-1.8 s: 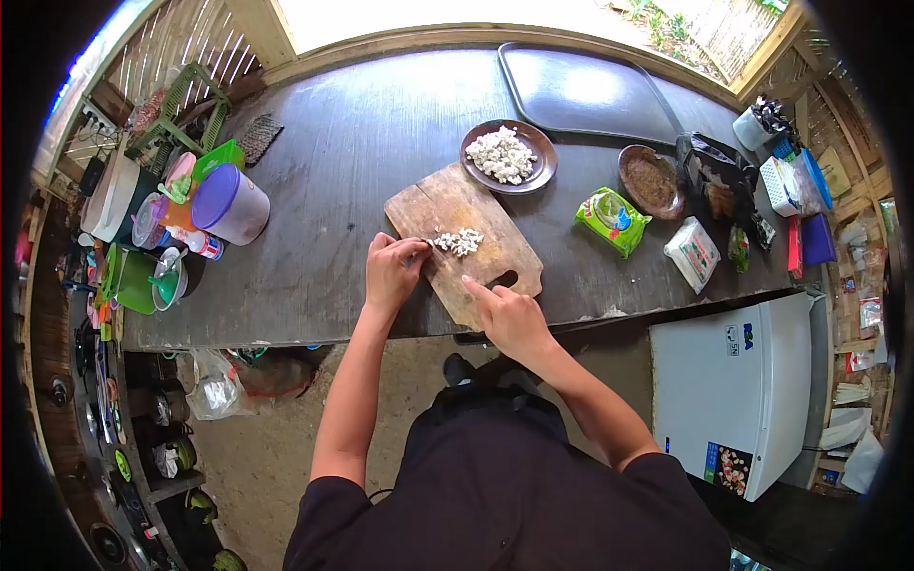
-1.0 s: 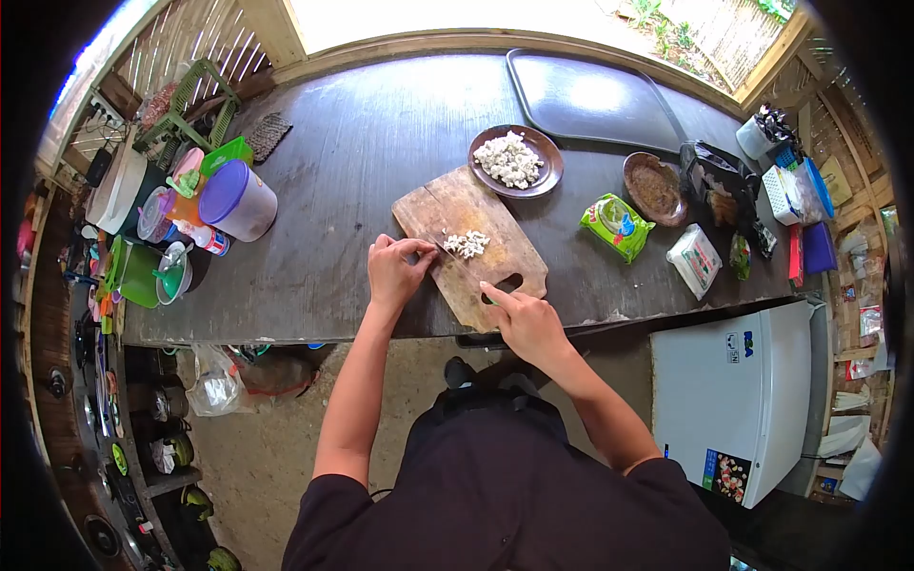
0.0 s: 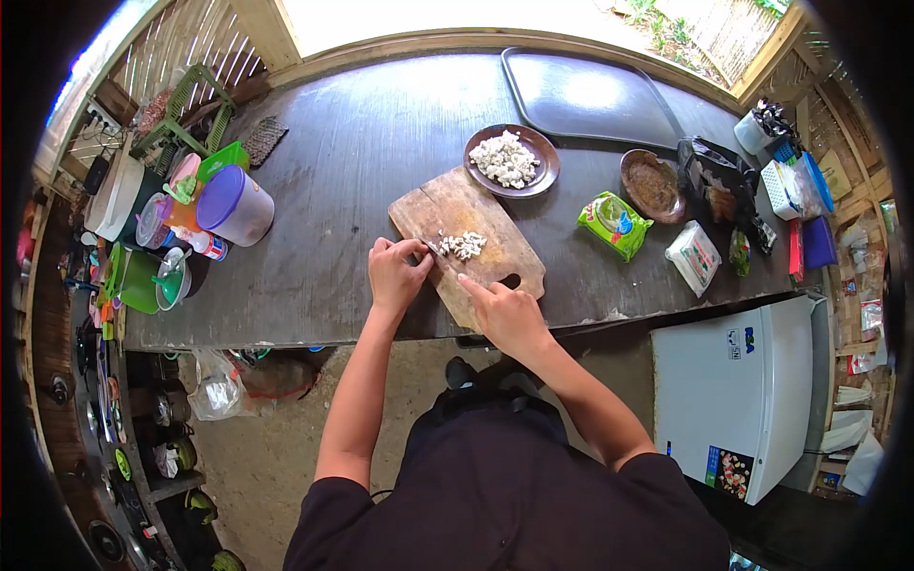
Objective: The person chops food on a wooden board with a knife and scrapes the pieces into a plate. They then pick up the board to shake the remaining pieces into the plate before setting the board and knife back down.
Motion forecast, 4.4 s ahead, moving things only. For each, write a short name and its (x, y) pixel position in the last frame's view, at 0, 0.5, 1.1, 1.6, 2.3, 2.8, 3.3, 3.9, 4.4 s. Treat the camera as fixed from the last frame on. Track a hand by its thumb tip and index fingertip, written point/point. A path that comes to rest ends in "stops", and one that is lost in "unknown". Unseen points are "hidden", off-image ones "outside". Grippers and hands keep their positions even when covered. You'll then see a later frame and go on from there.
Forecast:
green-handled knife: (453, 268) (451, 269) (471, 272) (465, 282) (449, 267) (474, 274) (466, 280) (453, 267) (464, 261)
left hand: (428, 256)/(422, 251) (429, 256)/(424, 252) (434, 253)/(426, 251) (432, 254)/(423, 253) (430, 255)/(424, 252) (433, 256)/(428, 249) (432, 256)/(430, 248) (431, 257)/(427, 249) (446, 260)/(442, 254)
right hand: (478, 304)/(463, 276) (476, 305)/(462, 277) (493, 309)/(482, 281) (488, 319)/(475, 290) (471, 301)/(459, 276) (496, 312)/(484, 284) (488, 317)/(476, 287) (476, 300)/(464, 273) (481, 289)/(470, 261)

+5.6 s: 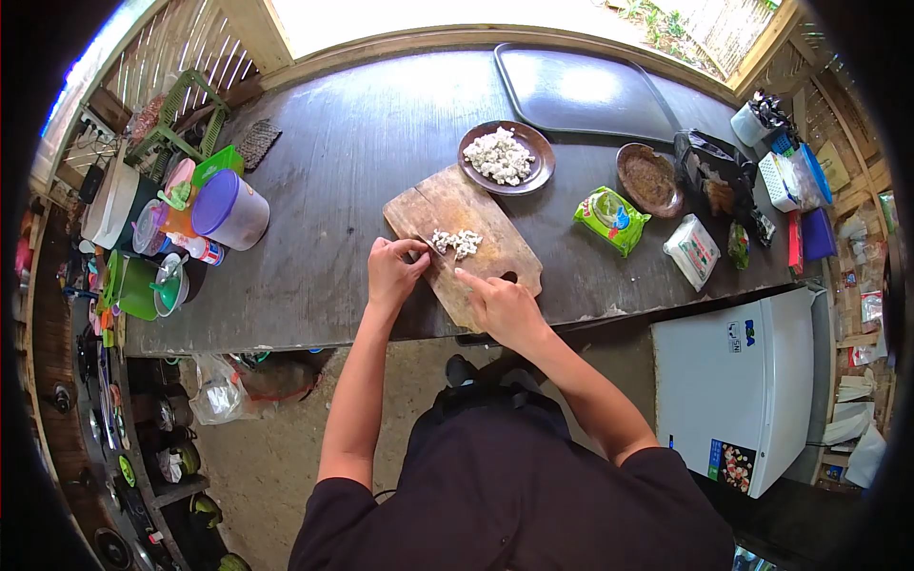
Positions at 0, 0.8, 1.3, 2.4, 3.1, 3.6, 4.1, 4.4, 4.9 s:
green-handled knife: (448, 264) (466, 277) (442, 259) (465, 282) (441, 261) (464, 276) (461, 279) (451, 272) (442, 264)
right hand: (473, 296)/(458, 270) (490, 313)/(477, 286) (465, 289)/(451, 264) (490, 315)/(475, 287) (467, 294)/(451, 267) (491, 310)/(475, 281) (489, 313)/(470, 283) (476, 305)/(461, 278) (466, 297)/(452, 270)

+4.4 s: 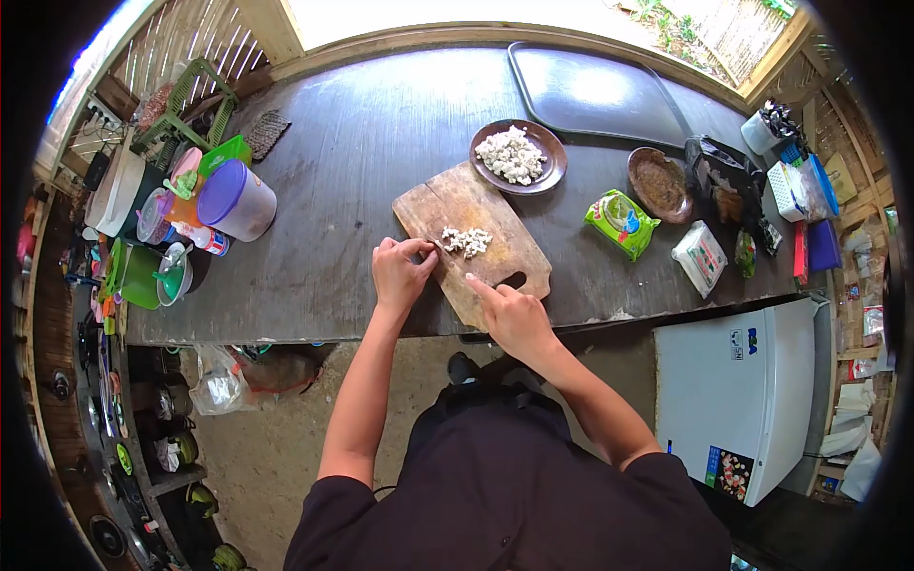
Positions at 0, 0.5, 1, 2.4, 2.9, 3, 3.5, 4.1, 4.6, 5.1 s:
green-handled knife: (460, 270) (451, 262) (477, 271) (470, 267) (474, 268) (478, 269) (477, 279) (459, 268) (477, 268) (473, 280)
right hand: (485, 304)/(470, 276) (475, 296)/(461, 268) (502, 309)/(490, 280) (496, 303)/(482, 275) (493, 303)/(482, 272) (499, 304)/(488, 274) (499, 315)/(488, 287) (481, 302)/(469, 274) (495, 304)/(486, 273) (493, 316)/(483, 285)

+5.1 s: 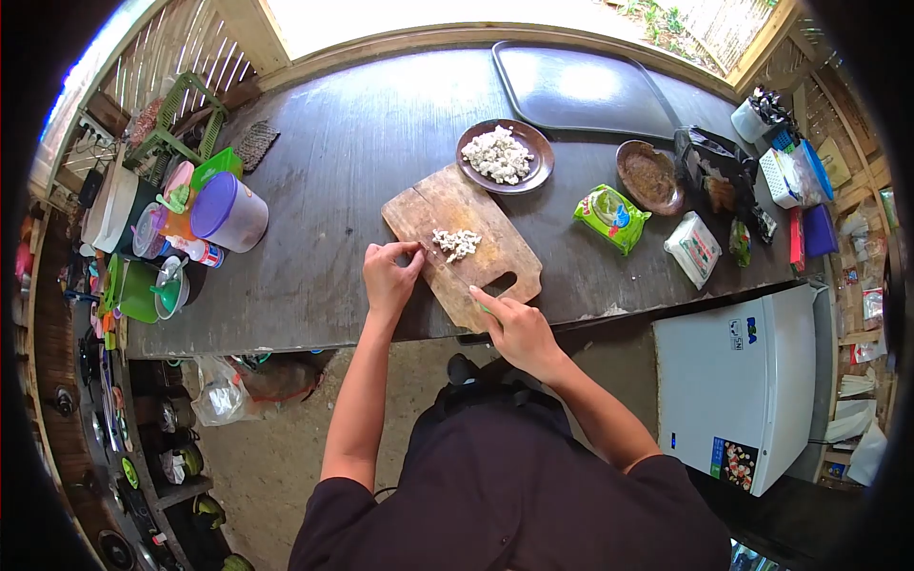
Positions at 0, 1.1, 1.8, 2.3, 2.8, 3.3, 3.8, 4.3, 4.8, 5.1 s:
green-handled knife: (463, 281) (459, 270) (459, 276) (445, 260) (455, 269) (464, 275) (447, 263) (444, 263) (465, 277) (468, 272)
right hand: (485, 316)/(472, 286) (481, 307)/(470, 278) (483, 313)/(471, 285) (470, 295)/(453, 266) (480, 305)/(467, 277) (490, 311)/(477, 280) (473, 296)/(457, 269) (474, 297)/(455, 267) (492, 312)/(479, 283) (490, 308)/(478, 279)

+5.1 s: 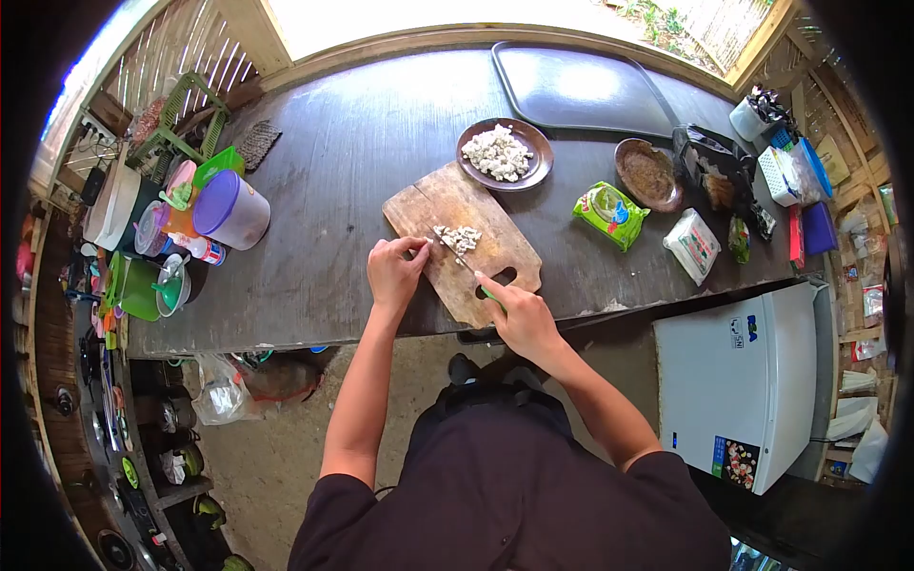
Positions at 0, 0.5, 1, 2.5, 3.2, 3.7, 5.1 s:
green-handled knife: (468, 267) (455, 266) (451, 262) (447, 259) (460, 268) (441, 255) (457, 267)
right hand: (490, 304)/(478, 274) (475, 302)/(463, 274) (471, 297)/(460, 268) (473, 297)/(457, 265) (487, 306)/(473, 277) (469, 290)/(451, 261) (481, 301)/(468, 272)

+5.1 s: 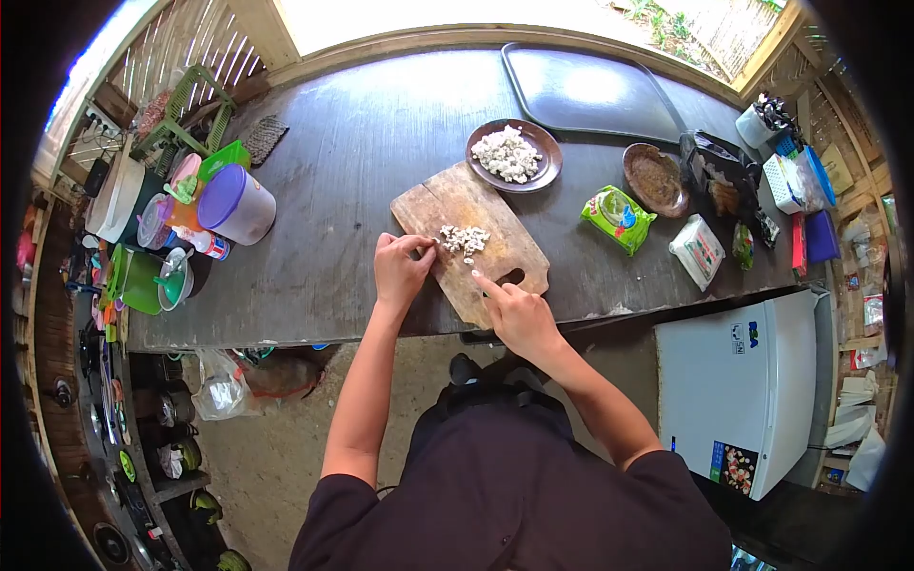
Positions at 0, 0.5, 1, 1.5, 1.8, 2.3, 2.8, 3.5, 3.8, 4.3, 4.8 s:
green-handled knife: (466, 267) (450, 257) (463, 262) (461, 265) (452, 257) (455, 258) (459, 262) (451, 257) (460, 260) (467, 271) (475, 257)
right hand: (489, 302)/(476, 273) (471, 290)/(458, 261) (485, 294)/(473, 265) (484, 300)/(470, 273) (476, 289)/(461, 263) (481, 294)/(466, 263) (481, 296)/(468, 268) (478, 290)/(463, 265) (482, 290)/(469, 265) (490, 309)/(478, 279) (496, 291)/(485, 262)

